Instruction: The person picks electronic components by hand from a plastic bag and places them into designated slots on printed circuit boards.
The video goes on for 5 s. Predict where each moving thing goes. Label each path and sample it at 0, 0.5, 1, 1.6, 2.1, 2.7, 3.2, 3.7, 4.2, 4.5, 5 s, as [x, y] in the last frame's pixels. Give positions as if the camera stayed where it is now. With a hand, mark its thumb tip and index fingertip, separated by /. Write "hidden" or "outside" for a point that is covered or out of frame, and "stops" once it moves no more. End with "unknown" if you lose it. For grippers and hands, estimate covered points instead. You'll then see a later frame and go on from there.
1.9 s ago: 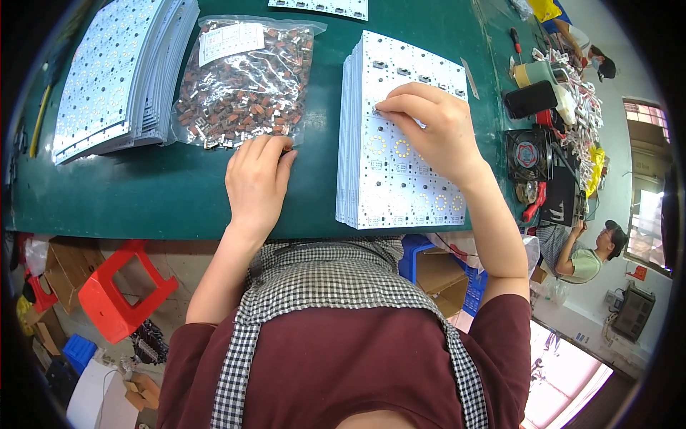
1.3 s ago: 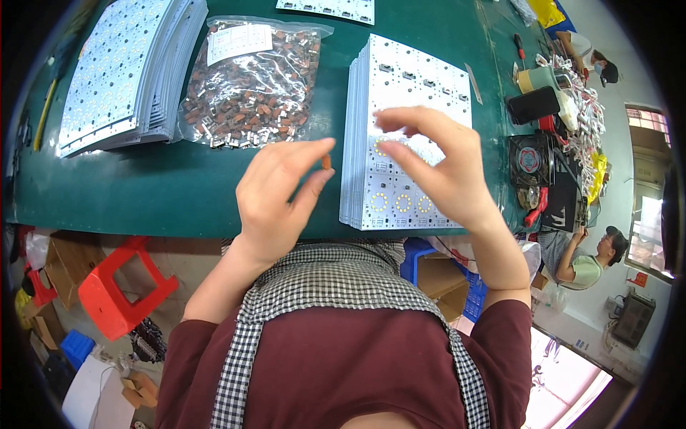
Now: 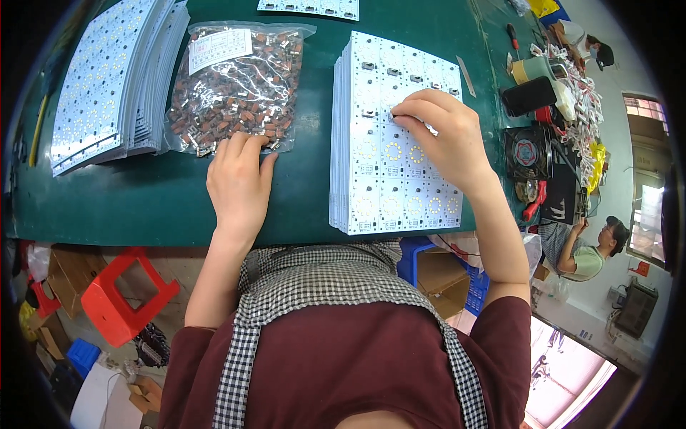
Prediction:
small brown and metal slide switch: hidden [281, 150] [356, 189] [420, 116] [418, 121] stops
small brown and metal slide switch: hidden hidden hidden hidden hidden hidden [340, 186] [420, 129] [435, 124] stops
small brown and metal slide switch: hidden hidden hidden hidden hidden hidden [231, 173] [231, 173] [231, 173] [235, 170] [340, 186]
left hand: [270, 155]/[263, 144] [278, 159]/[274, 145] [349, 197]/[354, 172] [279, 156]/[270, 147] [258, 154]/[254, 141] [227, 154]/[228, 142] [332, 194]/[332, 160] [309, 187]/[298, 155] [221, 180]/[213, 174] [230, 177]/[222, 169] [327, 192]/[329, 176]
right hand: [402, 119]/[402, 113] [408, 125]/[399, 112] [364, 183]/[345, 164] [426, 122]/[423, 110] [426, 125]/[424, 117] [424, 124]/[423, 118] [379, 178]/[365, 152] [424, 137]/[421, 124] [443, 129]/[441, 122] [442, 128]/[442, 122] [414, 171]/[411, 137]

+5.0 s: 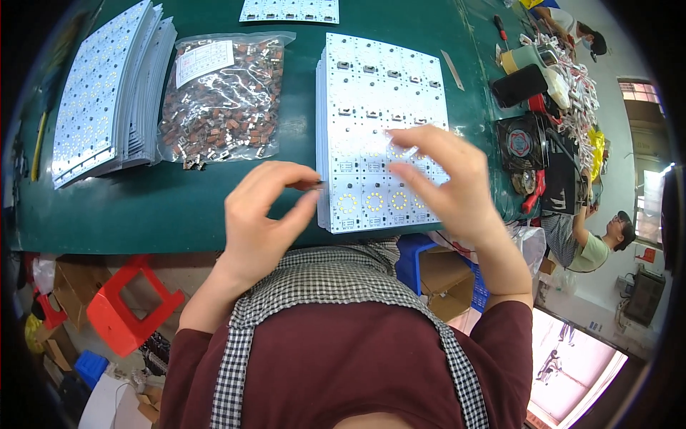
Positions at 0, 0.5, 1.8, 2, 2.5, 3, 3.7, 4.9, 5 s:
small brown and metal slide switch: [319, 186] [355, 195] [436, 125] [438, 126] [435, 126] [434, 122] [434, 123] [416, 172] [415, 174]
small brown and metal slide switch: hidden hidden hidden hidden [232, 159] [247, 157] [372, 192] [384, 167] [383, 168]
left hand: [310, 193]/[310, 176] [345, 198]/[348, 185] [238, 160]/[228, 145] [242, 159]/[235, 146] [239, 159]/[232, 155] [246, 161]/[243, 155] [370, 199]/[374, 185] [399, 172]/[395, 167] [397, 173]/[395, 168]
right hand: [396, 167]/[390, 133] [371, 185]/[358, 171] [446, 127]/[442, 122] [447, 130]/[444, 123] [447, 130]/[441, 122] [442, 123]/[437, 113] [441, 125]/[439, 119] [425, 171]/[402, 159] [422, 171]/[400, 159]

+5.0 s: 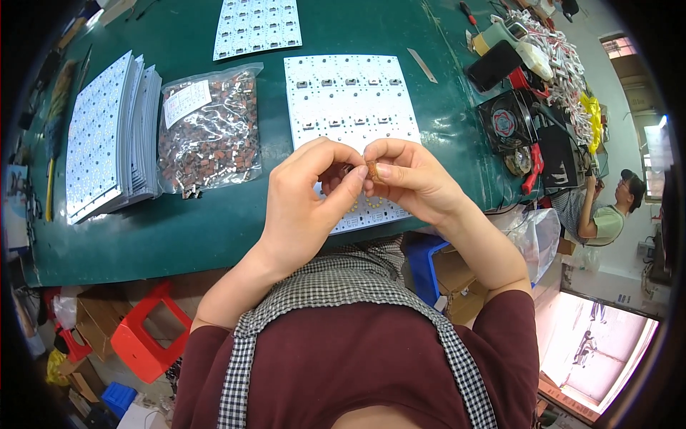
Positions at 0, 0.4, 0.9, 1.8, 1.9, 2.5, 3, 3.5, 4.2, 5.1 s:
small brown and metal slide switch: [372, 169] [370, 175] [368, 179] [362, 181] [360, 179] [364, 183] [368, 190] [368, 192] [367, 191] [406, 150]
small brown and metal slide switch: [345, 171] [344, 176] [343, 182] [341, 185] [339, 186] [341, 191] [345, 195] [345, 194] [344, 196] [351, 187]
left hand: [359, 173]/[356, 169] [358, 178]/[354, 174] [355, 184]/[351, 179] [354, 190]/[352, 182] [351, 189]/[350, 181] [352, 192]/[352, 183] [355, 197]/[354, 191] [356, 199]/[355, 191] [357, 196]/[353, 191] [362, 193]/[361, 182]
right hand: [383, 167]/[362, 159] [380, 173]/[359, 164] [374, 178]/[354, 171] [370, 183]/[359, 169] [369, 183]/[359, 168] [373, 188]/[367, 174] [375, 193]/[368, 179] [377, 194]/[368, 182] [377, 186]/[363, 179] [411, 149]/[394, 137]

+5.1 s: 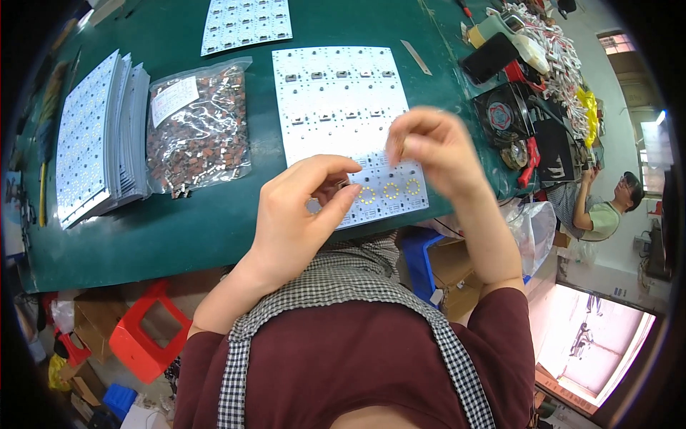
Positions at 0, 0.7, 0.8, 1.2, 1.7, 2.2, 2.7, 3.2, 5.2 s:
small brown and metal slide switch: [401, 145] [398, 112] stops
small brown and metal slide switch: [343, 183] hidden hidden hidden hidden hidden hidden [345, 185] [314, 167]
left hand: [355, 190]/[354, 178] [352, 200]/[352, 192] stops
right hand: [406, 144]/[389, 131] [410, 114]/[405, 105] [410, 114]/[405, 105] [410, 111]/[405, 105] [411, 113]/[405, 107] [411, 113]/[405, 107] [409, 113]/[404, 108] [410, 114]/[404, 105] [326, 170]/[316, 160]

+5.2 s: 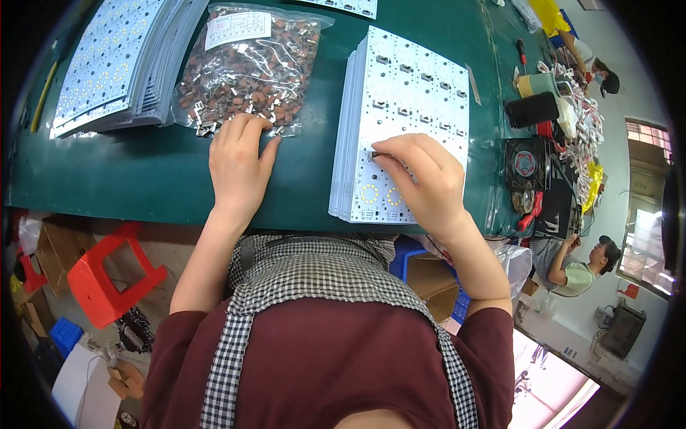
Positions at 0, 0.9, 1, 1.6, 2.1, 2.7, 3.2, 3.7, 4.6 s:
small brown and metal slide switch: hidden [270, 137] [274, 139] [316, 149] [373, 166] [392, 210] [414, 164] [395, 162] [395, 161]
left hand: [274, 140]/[267, 125] [271, 142]/[267, 136] [273, 143]/[269, 137] [265, 134]/[263, 134] [364, 175]/[366, 163] [376, 212]/[386, 206] [301, 152]/[292, 129] [235, 136]/[234, 121] [241, 144]/[235, 131]
right hand: [384, 160]/[383, 148] [448, 174]/[443, 154] [483, 181]/[487, 165] [463, 155]/[465, 161] [498, 200]/[498, 190] [397, 218]/[401, 199] [419, 173]/[419, 155] [406, 166]/[406, 157] [410, 168]/[408, 160]

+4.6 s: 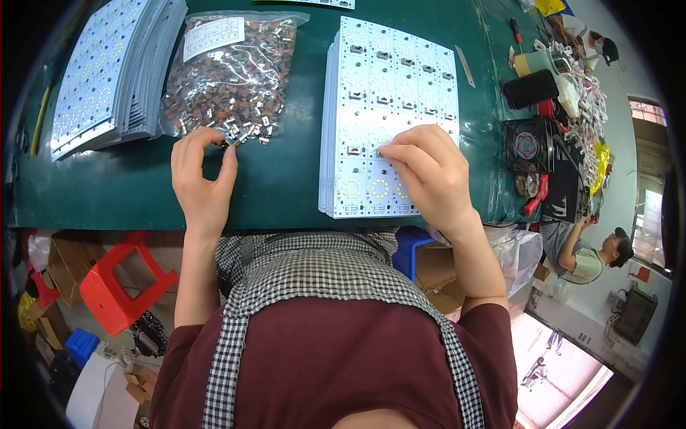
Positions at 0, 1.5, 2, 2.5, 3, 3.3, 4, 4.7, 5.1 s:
small brown and metal slide switch: [381, 152] [398, 172] [392, 179] [382, 179] [374, 183] [373, 184] [373, 187] [384, 148] [384, 150]
small brown and metal slide switch: [229, 144] hidden [361, 178] [358, 179] [354, 182] [352, 182] [353, 185] [344, 175] [346, 175]
left hand: [227, 149]/[219, 137] [355, 181]/[363, 171] [380, 188]/[377, 182] [373, 187]/[371, 181] [365, 194]/[361, 186] [363, 193]/[359, 185] [368, 197]/[363, 189] [341, 183]/[353, 170] [338, 185]/[353, 171]
right hand: [397, 158]/[392, 150] [411, 173]/[394, 160] [407, 182]/[390, 171] [393, 188]/[390, 179] [386, 188]/[383, 182] [384, 189]/[380, 182] [384, 193]/[379, 186] [399, 153]/[398, 146] [399, 153]/[396, 146]

